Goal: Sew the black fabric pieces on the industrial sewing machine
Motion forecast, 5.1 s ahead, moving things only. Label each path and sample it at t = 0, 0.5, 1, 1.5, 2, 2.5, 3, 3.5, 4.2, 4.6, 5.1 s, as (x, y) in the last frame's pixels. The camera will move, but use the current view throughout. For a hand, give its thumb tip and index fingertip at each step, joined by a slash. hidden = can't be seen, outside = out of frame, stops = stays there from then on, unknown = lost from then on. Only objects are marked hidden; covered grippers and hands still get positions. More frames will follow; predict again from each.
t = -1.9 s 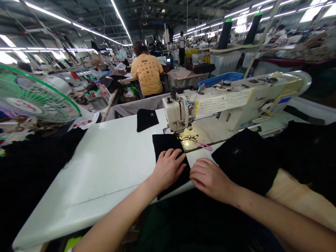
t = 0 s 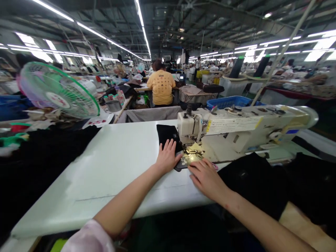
black fabric piece with small label: (169, 141) (156, 155) (111, 161) (92, 157) stops
black fabric piece with small label: (253, 183) (253, 183) (253, 183) (253, 183) (253, 183) (261, 189) (277, 172) (238, 211) (227, 229) (226, 237) (202, 209)
left hand: (181, 154)/(178, 144) (153, 151)/(146, 149) (111, 148)/(106, 146) (142, 151)/(139, 140) (198, 196)/(203, 183) (208, 202)/(212, 191) (242, 186)/(234, 161) (217, 170)/(220, 166) (204, 181)/(205, 176) (209, 185)/(214, 178) (175, 166)/(175, 165)

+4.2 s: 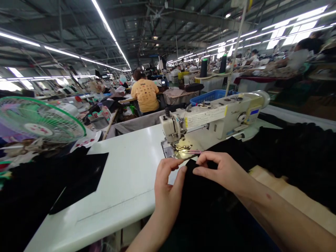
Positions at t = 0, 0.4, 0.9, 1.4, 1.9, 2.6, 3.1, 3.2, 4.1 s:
black fabric piece with small label: (201, 196) (199, 201) (181, 188) (176, 185) (179, 191) (176, 182) (174, 178) stops
left hand: (184, 168)/(185, 164) (188, 170)/(191, 164) (159, 161)/(160, 161) (143, 169)/(144, 168) (177, 164)/(178, 168) (172, 152)/(174, 155) (171, 150)/(172, 152) stops
right hand: (193, 170)/(199, 173) (192, 167)/(190, 171) (198, 172)/(200, 170) (191, 160)/(186, 154) (181, 167)/(175, 155) (184, 170)/(180, 167) (180, 167)/(177, 164) stops

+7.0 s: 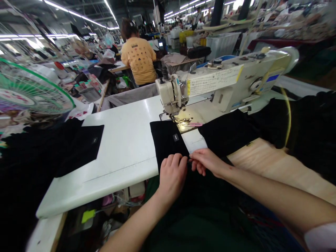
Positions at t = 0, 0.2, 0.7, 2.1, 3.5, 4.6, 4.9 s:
black fabric piece with small label: (169, 146) (168, 145) (165, 141) (158, 115) (143, 120) (74, 154) (65, 153)
black fabric piece with small label: (227, 133) (227, 133) (227, 133) (227, 133) (227, 133) (227, 122) (227, 119)
left hand: (184, 164)/(186, 159) (184, 162)/(186, 159) (180, 146)/(183, 139) (174, 132)/(176, 131) (139, 121)/(135, 117) (78, 145)/(73, 139) (134, 132)/(134, 123)
right hand: (189, 156)/(189, 162) (191, 156)/(190, 161) (189, 159)/(188, 163) (178, 130)/(176, 131) (220, 147)/(209, 136) unknown

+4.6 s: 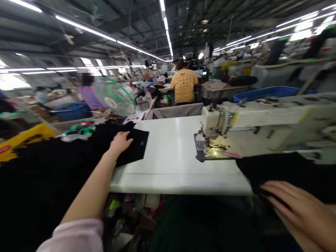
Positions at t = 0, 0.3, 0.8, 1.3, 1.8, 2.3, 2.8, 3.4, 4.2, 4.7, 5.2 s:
black fabric piece with small label: (285, 161) (286, 158) (246, 184) (227, 170) (235, 168) (247, 171) (239, 182) (245, 188) (223, 167) (237, 170) (226, 167)
left hand: (133, 140)/(132, 135) (175, 143)/(176, 135) (244, 160)/(238, 157) (219, 148)/(217, 147) (231, 150)/(236, 144) (238, 148)/(247, 136) (234, 143)/(238, 141) (237, 149)/(243, 149) (197, 135)/(193, 135) (220, 146)/(230, 139) (226, 134)/(227, 138)

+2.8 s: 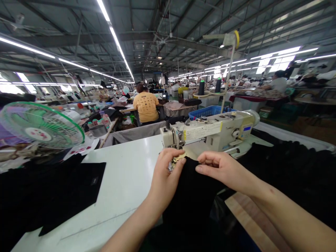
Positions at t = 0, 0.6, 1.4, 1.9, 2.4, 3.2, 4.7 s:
black fabric piece with small label: (190, 195) (194, 199) (176, 186) (186, 185) (179, 185) (173, 197) (174, 191)
left hand: (183, 160)/(185, 158) (185, 165)/(189, 164) (153, 162)/(152, 161) (172, 167)/(178, 158) (173, 156)/(175, 158) (170, 166)/(171, 170) (170, 161)/(171, 164)
right hand: (195, 169)/(196, 170) (189, 169)/(187, 170) (201, 168)/(202, 169) (191, 167)/(192, 172) (182, 184)/(184, 187) (178, 183)/(174, 180) (179, 177)/(174, 174)

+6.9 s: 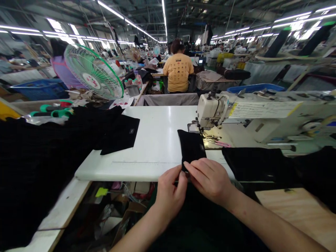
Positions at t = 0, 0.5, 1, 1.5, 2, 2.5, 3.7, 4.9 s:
black fabric piece with small label: (192, 148) (196, 156) (195, 156) (195, 154) (195, 151) (192, 151) (190, 125) (161, 125)
left hand: (184, 171)/(188, 178) (183, 175)/(190, 182) (182, 180)/(188, 186) (206, 179)/(208, 175) (211, 174)/(209, 171) (206, 158)/(208, 149) (201, 138)/(202, 137) (156, 116)/(153, 117)
right hand: (191, 174)/(184, 166) (219, 172)/(216, 167) (213, 171)/(216, 179) (213, 172)/(217, 180) (219, 175)/(216, 178) (214, 168)/(209, 170) (205, 139)/(202, 140) unknown

